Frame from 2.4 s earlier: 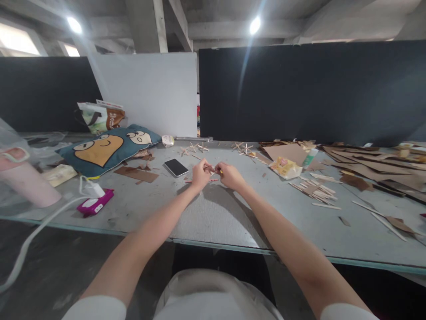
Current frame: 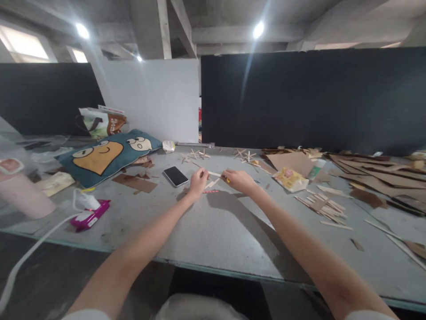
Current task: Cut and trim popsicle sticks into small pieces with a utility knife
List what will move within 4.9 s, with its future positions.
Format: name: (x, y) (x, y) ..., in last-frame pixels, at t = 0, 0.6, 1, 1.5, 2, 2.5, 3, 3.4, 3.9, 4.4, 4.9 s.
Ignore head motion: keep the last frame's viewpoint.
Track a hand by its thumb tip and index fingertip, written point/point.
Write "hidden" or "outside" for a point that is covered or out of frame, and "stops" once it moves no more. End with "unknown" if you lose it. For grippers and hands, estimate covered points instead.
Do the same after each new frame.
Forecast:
yellow and black utility knife: (227, 180) (250, 163) (254, 166) (260, 163) (257, 168) (255, 168) stops
wooden popsicle stick: (213, 173) (229, 180) (241, 190) (245, 188) (242, 185) (242, 186) (242, 186) (242, 186) (242, 185) stops
left hand: (246, 169)/(245, 178) (260, 180)/(254, 187) (257, 188)/(263, 186) (263, 196)/(272, 196) (265, 198)/(271, 188) (264, 200)/(272, 188) (266, 201)/(272, 188) (265, 203)/(271, 190) (263, 196)/(270, 188) stops
right hand: (259, 178)/(261, 180) (275, 143)/(271, 158) (269, 155)/(276, 168) (277, 150)/(283, 165) (274, 158)/(280, 171) (272, 159)/(277, 173) stops

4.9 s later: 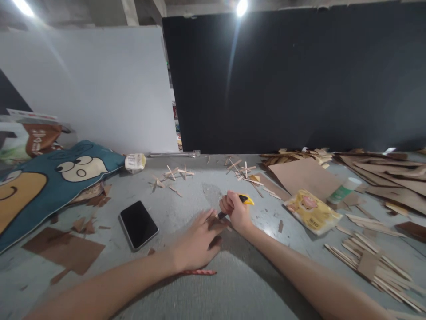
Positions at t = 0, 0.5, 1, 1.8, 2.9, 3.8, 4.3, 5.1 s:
yellow and black utility knife: (240, 202) (237, 203) (241, 199) (244, 197) (237, 204) (230, 232) (225, 237) (225, 236)
wooden popsicle stick: (225, 220) (224, 219) (223, 217) (226, 213) (211, 208) (202, 205) (200, 207) (199, 207)
left hand: (257, 239)/(267, 224) (259, 240)/(268, 228) (239, 219)/(249, 218) (237, 216)/(238, 204) (249, 213)/(249, 202) (246, 208)/(245, 207) (249, 213)/(244, 200) (247, 217)/(243, 203)
right hand: (262, 189)/(272, 208) (258, 193)/(269, 212) (261, 188)/(274, 206) (260, 190)/(276, 205) (272, 186)/(272, 205) (255, 217)/(242, 208) (252, 218)/(239, 210) (250, 216)/(238, 211)

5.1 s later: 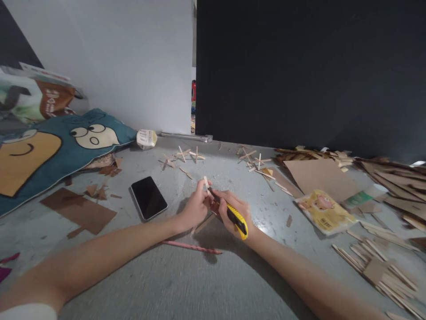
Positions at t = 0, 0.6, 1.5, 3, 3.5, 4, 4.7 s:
yellow and black utility knife: (232, 214) (233, 216) (231, 216) (211, 216) (203, 221) (235, 201) (263, 193)
wooden popsicle stick: (207, 185) (208, 186) (208, 187) (209, 184) (211, 191) (213, 197) (226, 208)
left hand: (254, 200)/(250, 187) (249, 205)/(252, 188) (251, 205)/(253, 187) (253, 185)/(254, 191) unknown
right hand: (260, 200)/(248, 193) (260, 200)/(248, 194) (258, 200)/(247, 195) (251, 211)/(245, 203) (251, 216)/(243, 204) (260, 192)/(258, 191) (290, 184)/(287, 191)

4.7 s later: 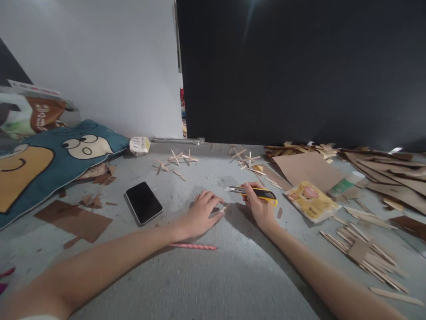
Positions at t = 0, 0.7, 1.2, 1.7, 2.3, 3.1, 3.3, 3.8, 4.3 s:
yellow and black utility knife: (257, 193) (259, 193) (260, 193) (263, 198) (242, 218) (236, 223) (235, 224) (233, 225) (246, 210)
left hand: (261, 213)/(261, 206) (255, 207)/(260, 209) (257, 209)/(265, 203) (257, 207)/(257, 212) (250, 206)/(256, 212) (243, 206)/(252, 214) (241, 207)/(249, 216) (241, 210)/(249, 217) (247, 200)/(249, 207)
right hand: (281, 182)/(279, 189) (283, 181)/(282, 190) (284, 181)/(282, 190) (286, 184)/(279, 189) (264, 207)/(256, 206) (263, 210)/(260, 216) (261, 212)/(261, 218) (263, 213)/(262, 219) (283, 202)/(275, 205)

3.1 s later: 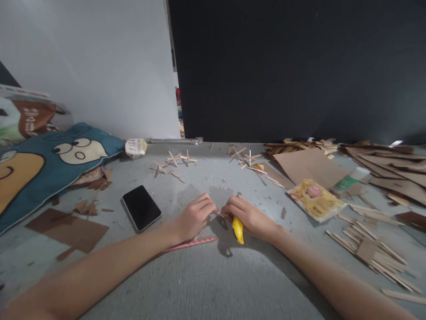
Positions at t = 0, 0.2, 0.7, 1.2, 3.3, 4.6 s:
yellow and black utility knife: (238, 227) (236, 228) (234, 229) (247, 212) hidden (253, 202)
left hand: (244, 208)/(253, 217) (242, 210)/(250, 218) (242, 213)/(250, 220) (248, 202)/(250, 209) (244, 202)/(258, 204) (261, 232)/(259, 188)
right hand: (265, 212)/(262, 218) (263, 214)/(263, 220) (265, 215)/(264, 222) (285, 203)/(277, 206) unknown

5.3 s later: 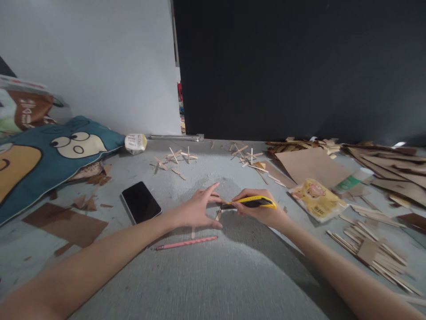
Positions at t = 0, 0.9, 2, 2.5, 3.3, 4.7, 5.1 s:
yellow and black utility knife: (253, 203) (245, 209) (237, 205) (235, 202) (245, 197) stops
wooden popsicle stick: (218, 216) (216, 217) (211, 225) (209, 228) (218, 222) stops
left hand: (261, 229)/(257, 182) (260, 226)/(258, 180) (262, 213)/(259, 214) (261, 211)/(256, 212) (262, 233)/(263, 216) stops
right hand: (269, 203)/(270, 205) (264, 206)/(274, 213) (258, 208)/(265, 214) (260, 195)/(265, 209) (264, 190)/(280, 208) (268, 185)/(281, 206) (267, 186)/(281, 207)

